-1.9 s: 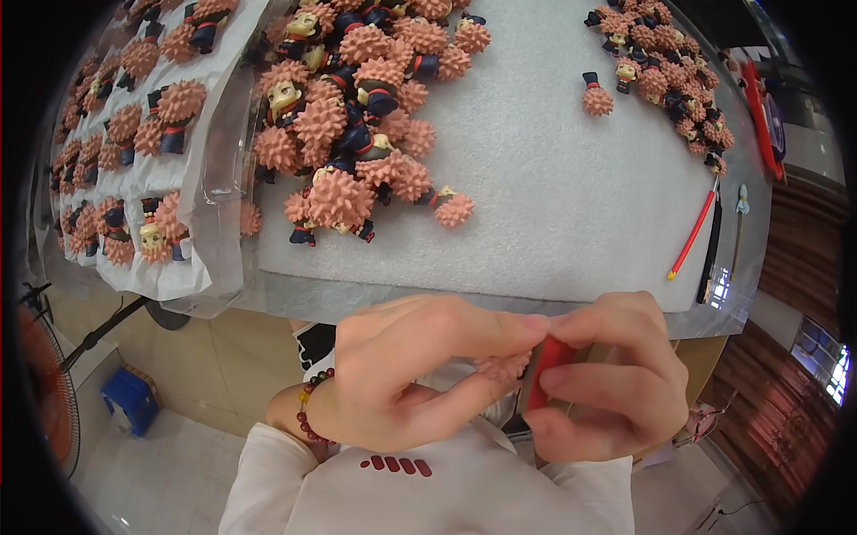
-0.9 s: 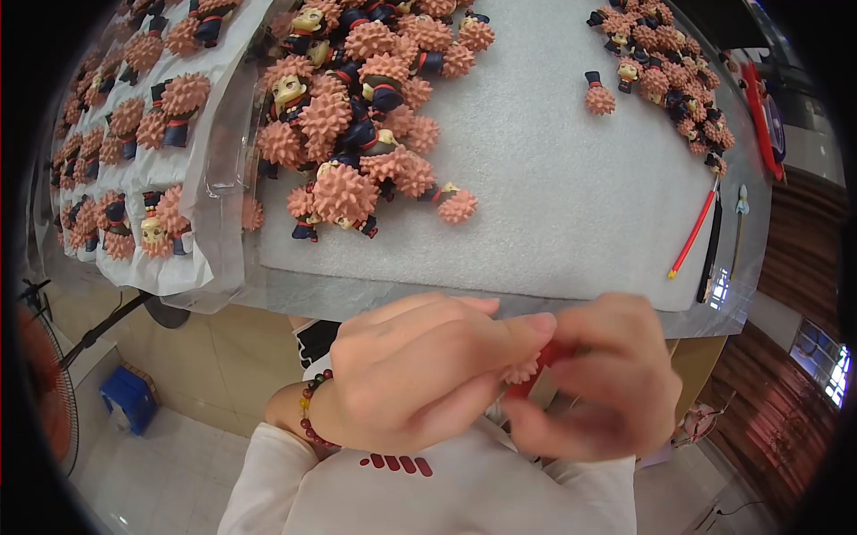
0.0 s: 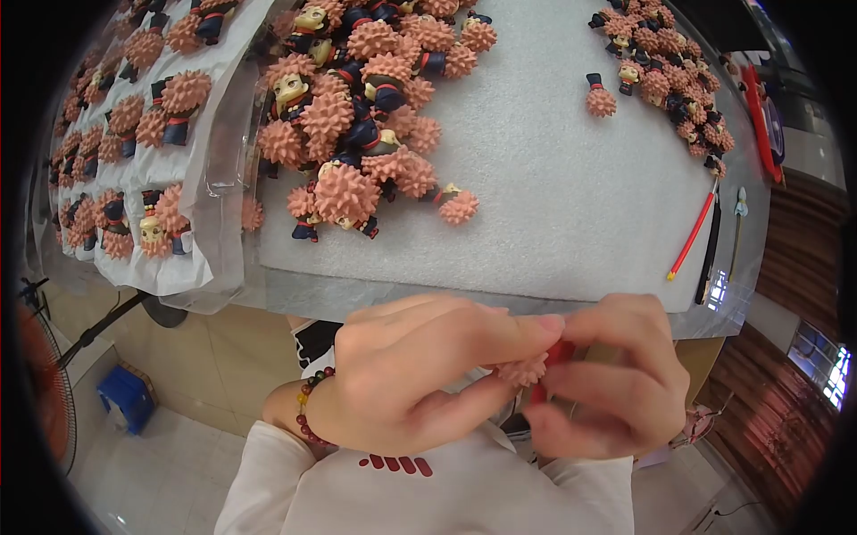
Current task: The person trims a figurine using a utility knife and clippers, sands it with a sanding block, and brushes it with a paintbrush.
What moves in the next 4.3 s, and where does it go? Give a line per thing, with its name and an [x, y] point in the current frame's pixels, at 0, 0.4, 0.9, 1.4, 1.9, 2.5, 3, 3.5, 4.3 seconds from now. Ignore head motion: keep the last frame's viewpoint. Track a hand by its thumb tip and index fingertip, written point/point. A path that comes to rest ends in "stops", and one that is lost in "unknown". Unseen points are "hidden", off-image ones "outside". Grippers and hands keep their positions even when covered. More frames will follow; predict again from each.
small figurine with spiky pink hair: [521, 366] [523, 366] [520, 357] [515, 352] [510, 348] [514, 361] [512, 360] [516, 351] [506, 389]
small red sanding block: [549, 370] [540, 370] [544, 346] [540, 333] [540, 334] [556, 368] [542, 368] [548, 344] hidden
left hand: [517, 366]/[540, 325] [499, 362]/[524, 324] [500, 360]/[539, 315] [502, 361]/[527, 310] [502, 356]/[521, 309] [520, 379]/[526, 330] [509, 363]/[536, 324] [508, 349]/[541, 314] [534, 430]/[510, 358]
right hand: [533, 389]/[557, 367] [533, 381]/[545, 362] [527, 382]/[544, 355] [523, 378]/[542, 358] [523, 371]/[539, 353] [541, 396]/[561, 377] [531, 376]/[551, 356] [529, 378]/[547, 365] [720, 237]/[727, 224]

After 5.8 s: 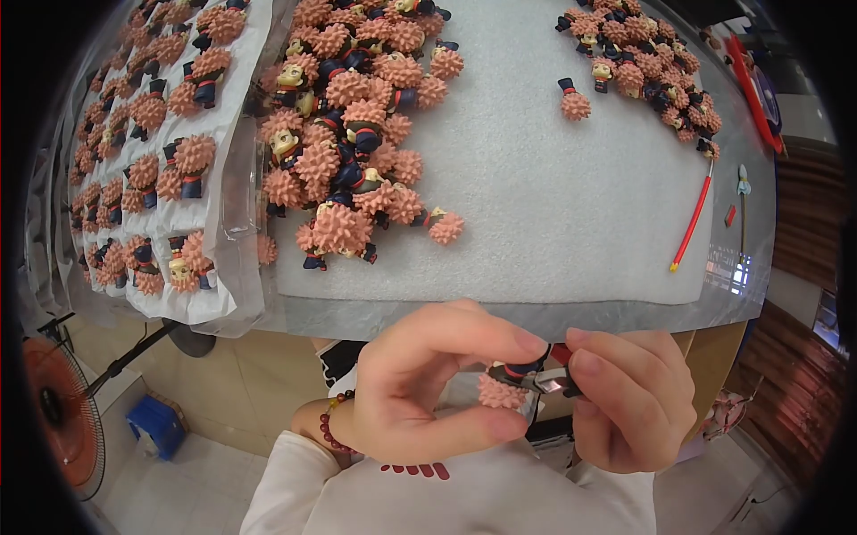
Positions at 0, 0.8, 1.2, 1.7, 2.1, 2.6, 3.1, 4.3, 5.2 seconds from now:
small figurine with spiky pink hair: [509, 381] [498, 397] [495, 403] [491, 413] [491, 418] [490, 419] [487, 417] [489, 416] [482, 413]
black utility knife: [569, 384] [556, 388] [556, 390] [555, 396] [556, 403] [559, 404] [555, 404] [556, 407] [548, 407]
left hand: [519, 456]/[506, 340] [521, 424]/[511, 369] [523, 424]/[507, 376] [524, 438]/[497, 391] [524, 446]/[500, 399] [524, 447]/[501, 399] [522, 445]/[498, 398] [520, 447]/[496, 401] [508, 456]/[488, 398]
right hand: [563, 378]/[574, 355] [560, 388]/[561, 370] [552, 393]/[555, 378] [545, 403]/[551, 391] [543, 409]/[552, 396] [569, 416]/[570, 393] [552, 414]/[558, 397] [566, 418]/[569, 399] [556, 421]/[560, 404]

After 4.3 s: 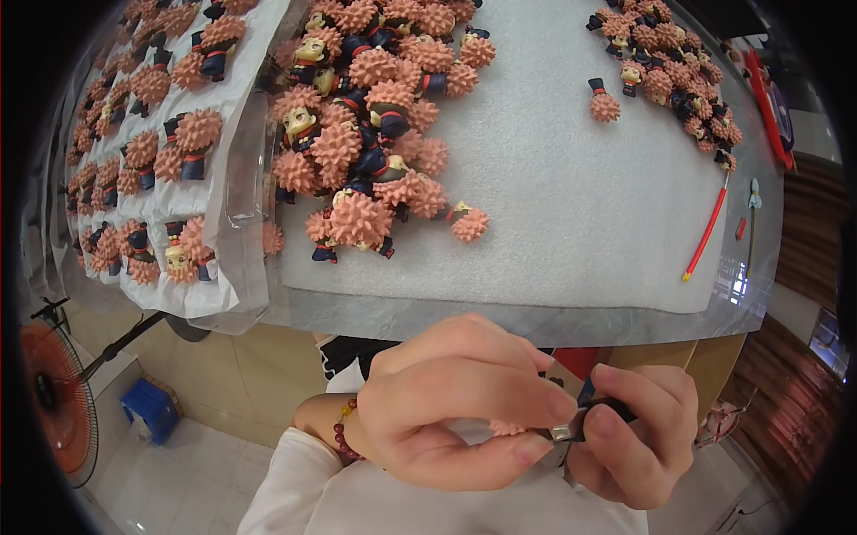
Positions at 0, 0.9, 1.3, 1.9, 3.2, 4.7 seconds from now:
small figurine with spiky pink hair: [512, 427] [506, 425] [509, 424] [509, 425] [518, 416] [495, 431]
black utility knife: [585, 421] [580, 422] [582, 423] [581, 424] [598, 409] [572, 430]
left hand: [541, 458]/[522, 412] [530, 469]/[515, 410] [527, 468]/[512, 408] [534, 460]/[516, 405] [502, 479]/[502, 340] [513, 476]/[498, 419]
right hand: [581, 426]/[596, 413] [571, 429]/[586, 417] [571, 428]/[586, 416] [574, 426]/[587, 420] [591, 404]/[611, 392] [564, 437]/[583, 427]

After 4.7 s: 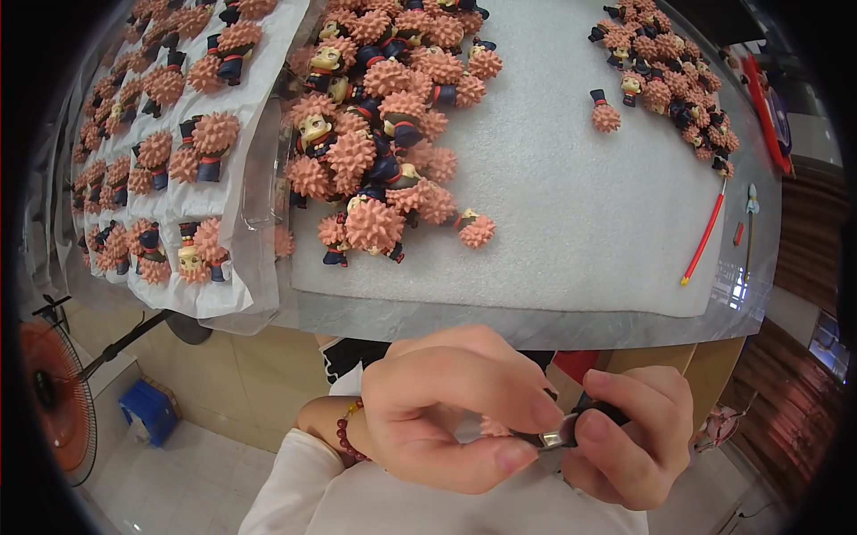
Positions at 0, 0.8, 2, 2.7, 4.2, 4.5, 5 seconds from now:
small figurine with spiky pink hair: [503, 427] [504, 427] [524, 389] [551, 414] [556, 433] stops
black utility knife: [576, 427] [577, 424] [708, 353] [634, 383] [626, 476] [621, 479] [617, 480]
left hand: [520, 470]/[507, 414] [528, 440]/[538, 414] [504, 370]/[550, 359] [546, 434]/[546, 387] [513, 432]/[569, 393] [516, 429]/[562, 396] [514, 426]/[563, 390]
right hand: [568, 435]/[587, 421] [570, 434]/[588, 419] [752, 374]/[705, 328] [570, 413]/[624, 366] [572, 445]/[630, 453] [567, 448]/[627, 457] [569, 445]/[622, 455]

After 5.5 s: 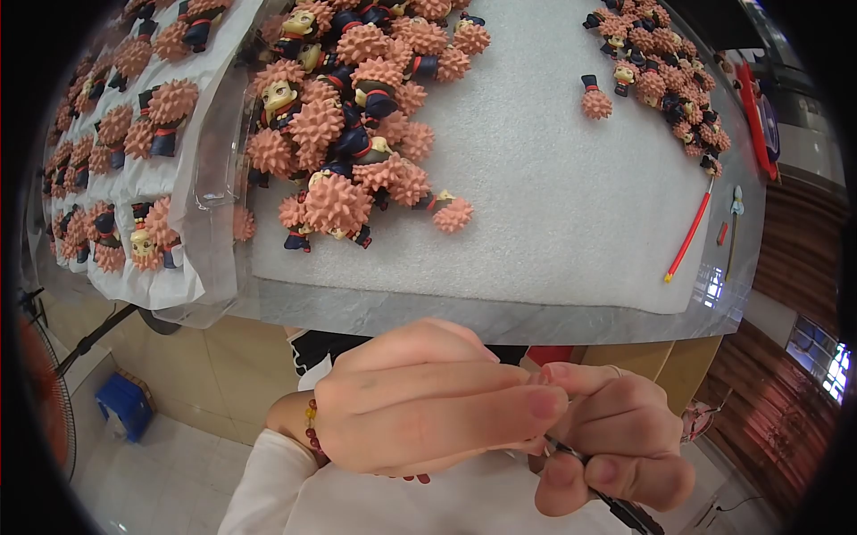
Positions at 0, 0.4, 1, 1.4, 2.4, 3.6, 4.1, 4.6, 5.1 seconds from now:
left hand: [493, 432]/[547, 397] [496, 432]/[547, 399] [515, 435]/[517, 408] [515, 438]/[517, 407] [499, 435]/[545, 404] [501, 432]/[520, 411] [505, 433]/[520, 412] unknown
right hand: [552, 455]/[609, 469] [553, 453]/[606, 469] [551, 453]/[601, 471] [552, 452]/[602, 471] [543, 457]/[598, 475] [539, 459]/[593, 480] [547, 461]/[597, 480] [524, 474]/[595, 486] [529, 474]/[600, 486]

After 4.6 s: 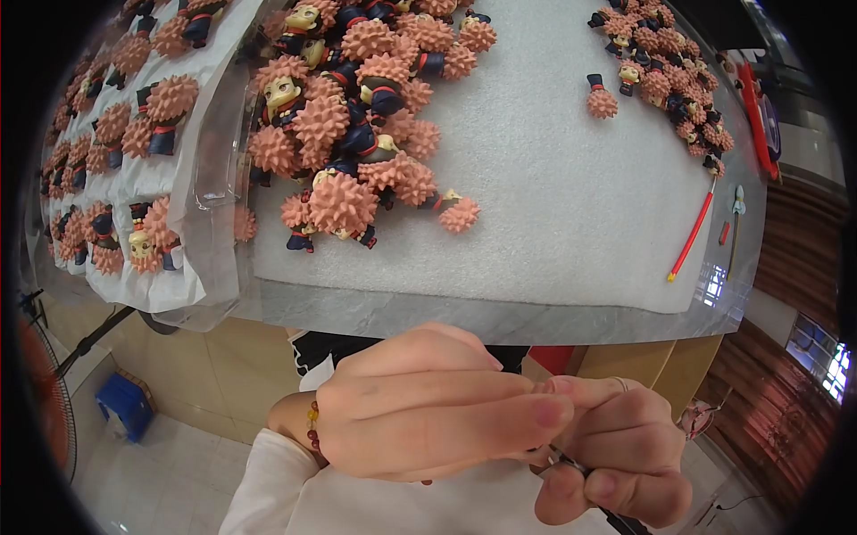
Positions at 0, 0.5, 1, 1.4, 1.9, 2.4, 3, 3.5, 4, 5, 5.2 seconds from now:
black utility knife: [599, 492] [602, 495] [591, 495] [592, 495] [591, 491] [589, 492] [584, 497] stops
right hand: [533, 477]/[604, 488] [538, 477]/[609, 487] [530, 473]/[600, 488] [533, 467]/[600, 485] [540, 462]/[606, 485] [532, 463]/[598, 487] [530, 464]/[580, 483] [534, 454]/[589, 490] [528, 451]/[583, 488] [529, 466]/[600, 497] [525, 467]/[599, 496]

